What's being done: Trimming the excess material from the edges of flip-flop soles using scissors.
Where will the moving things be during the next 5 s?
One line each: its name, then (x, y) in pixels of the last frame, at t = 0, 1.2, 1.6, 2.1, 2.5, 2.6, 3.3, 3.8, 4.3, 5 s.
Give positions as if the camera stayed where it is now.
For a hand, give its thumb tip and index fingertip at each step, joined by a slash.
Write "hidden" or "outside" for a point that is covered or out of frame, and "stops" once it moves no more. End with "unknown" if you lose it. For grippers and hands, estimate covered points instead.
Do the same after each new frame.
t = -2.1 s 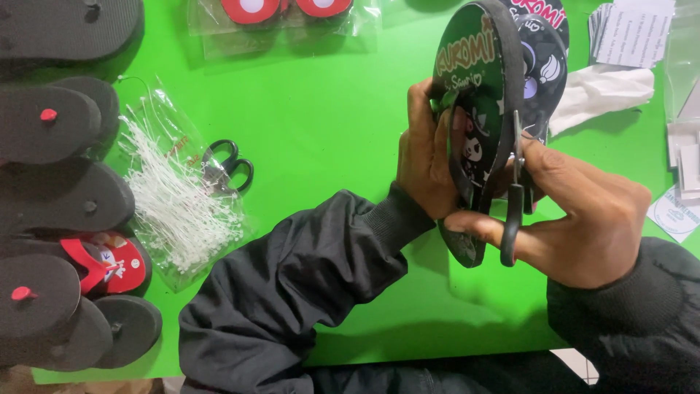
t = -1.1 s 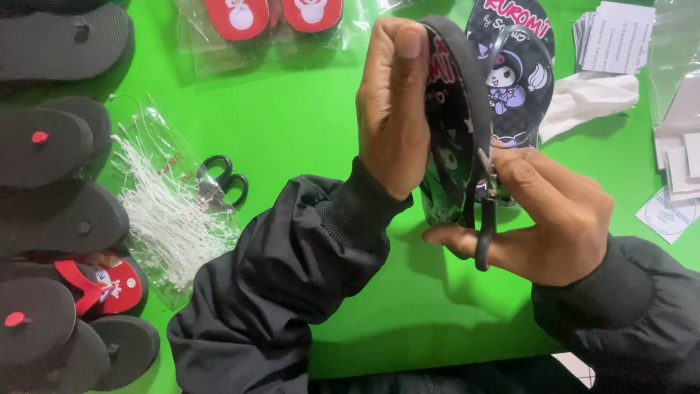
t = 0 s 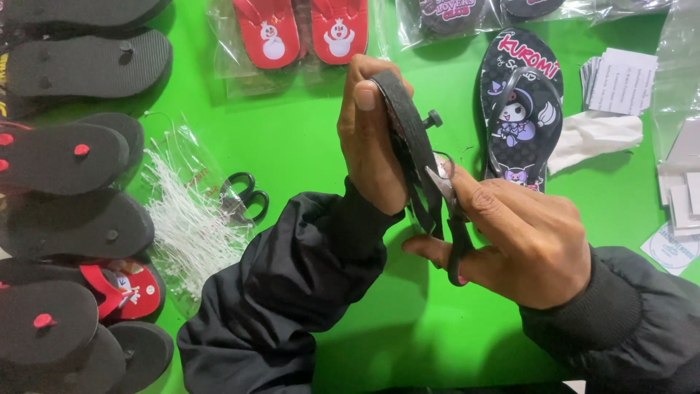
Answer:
black Kuromi flip-flop: (415, 151) (435, 168) (441, 173) (452, 191) (457, 201) (458, 202) (454, 214) (445, 217) (439, 220) (404, 198)
black-handled scissors: (455, 219) (476, 237) (483, 239) (496, 257) (498, 265) (499, 265) (501, 276) (496, 279) (500, 284) (475, 266)
left hand: (361, 91)/(399, 99) (392, 123)/(424, 117) (396, 132)/(430, 123) (422, 171)/(440, 140) (430, 197)/(439, 149) (433, 200)/(439, 149) (454, 243)/(439, 156) (449, 260)/(433, 166) (452, 273)/(427, 175) (446, 256)/(393, 177)
right hand: (405, 247)/(442, 166) (412, 269)/(459, 178) (427, 268)/(468, 191) (437, 280)/(483, 212) (433, 291)/(482, 224) (436, 290)/(482, 220) (433, 315)/(485, 218) (436, 327)/(474, 215) (454, 343)/(474, 226) (437, 321)/(445, 215)

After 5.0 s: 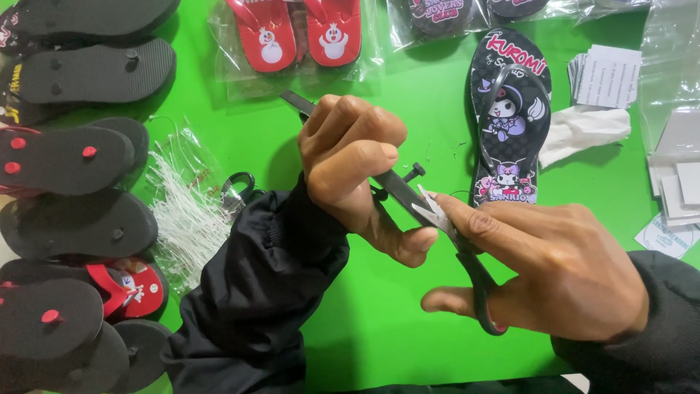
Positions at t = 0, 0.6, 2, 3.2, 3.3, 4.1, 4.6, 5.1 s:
black Kuromi flip-flop: (388, 182) (375, 180) (378, 110) (323, 110) (322, 112) (331, 103) (332, 108) (335, 108)
black-handled scissors: (463, 252) (455, 249) (470, 229) (410, 223) (411, 223) (412, 215) (414, 217) (417, 220)
left hand: (429, 235)/(377, 161) (420, 234)/(385, 177) (321, 61)/(333, 47) (287, 72)/(281, 61) (289, 72)/(282, 62) (315, 82)/(292, 64) (321, 90)/(294, 65) (298, 93)/(293, 59)
right hand: (429, 308)/(432, 204) (426, 292)/(428, 207) (432, 203)/(452, 192) (383, 234)/(387, 178) (383, 234)/(388, 176) (384, 234)/(393, 172) (385, 232)/(399, 170) (387, 242)/(400, 173)

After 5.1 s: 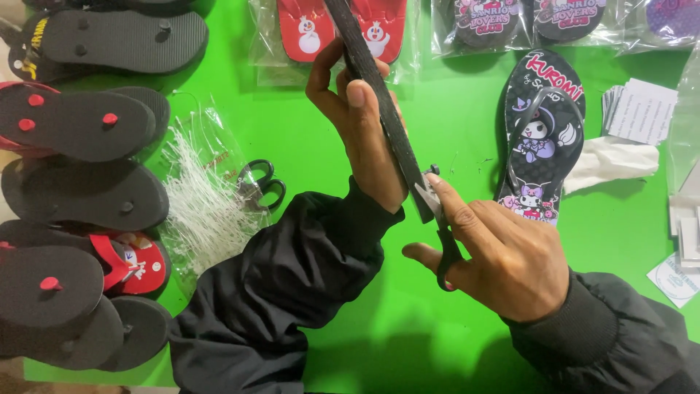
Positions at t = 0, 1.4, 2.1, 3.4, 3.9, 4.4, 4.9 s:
black Kuromi flip-flop: (382, 107) (440, 103) (472, 119) (471, 105) (487, 131) (514, 157) (519, 133)
black-handled scissors: (444, 231) (473, 219) (492, 216) (501, 210) (513, 206) (560, 199) (541, 209)
left hand: (353, 88)/(343, 52) (430, 149)/(401, 84) (460, 180)/(443, 112) (455, 151)/(436, 99) (473, 175)/(456, 119) (505, 196)/(496, 140) (503, 176)/(483, 113)
right hand: (408, 250)/(435, 182) (420, 248)/(468, 164) (428, 242)/(495, 153) (447, 238)/(492, 154) (451, 239)/(513, 147) (482, 225)/(561, 122) (470, 237)/(536, 145)

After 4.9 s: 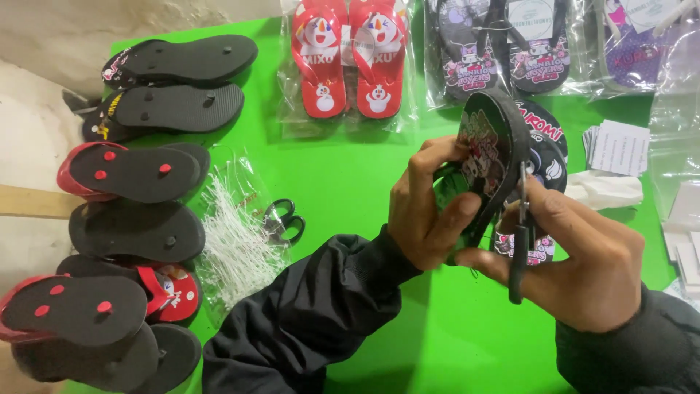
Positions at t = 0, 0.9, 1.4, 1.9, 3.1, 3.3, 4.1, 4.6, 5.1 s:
black Kuromi flip-flop: (487, 170) (463, 173) (453, 183) (446, 217) (435, 219) (436, 220) (415, 207) (415, 211) (390, 193)
black-handled scissors: (521, 232) (509, 257) (499, 264) (478, 281) (473, 280) (477, 276) (467, 271) (463, 274) (459, 281)
left hand: (476, 203)/(460, 155) (497, 251)/(459, 113) (449, 234)/(444, 129) (434, 214)/(437, 189) (416, 201)/(430, 202) (417, 200)/(429, 201) (387, 183)/(432, 176) (400, 176)/(413, 206) (411, 195)/(412, 206)
right hand: (464, 260)/(509, 179) (455, 295)/(498, 201) (448, 295)/(487, 208) (429, 310)/(466, 227) (429, 308)/(457, 230) (434, 309)/(459, 228) (430, 300)/(448, 226) (425, 315)/(446, 226) (424, 323)/(441, 235)

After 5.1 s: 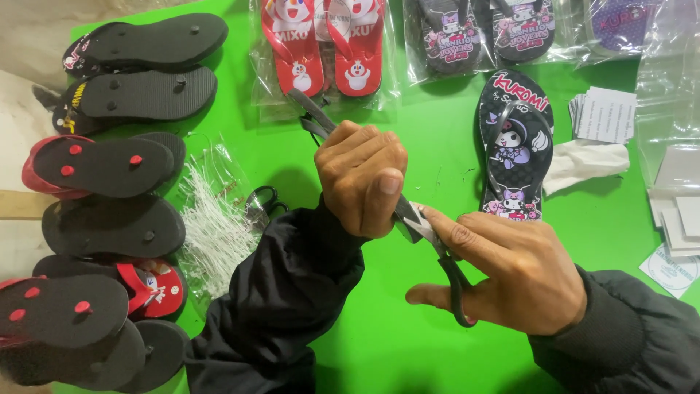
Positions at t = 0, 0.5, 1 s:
black Kuromi flip-flop: (366, 170) (359, 166) (355, 161)
left hand: (386, 169)/(392, 183) (387, 187)/(391, 186) (402, 204)/(397, 190)

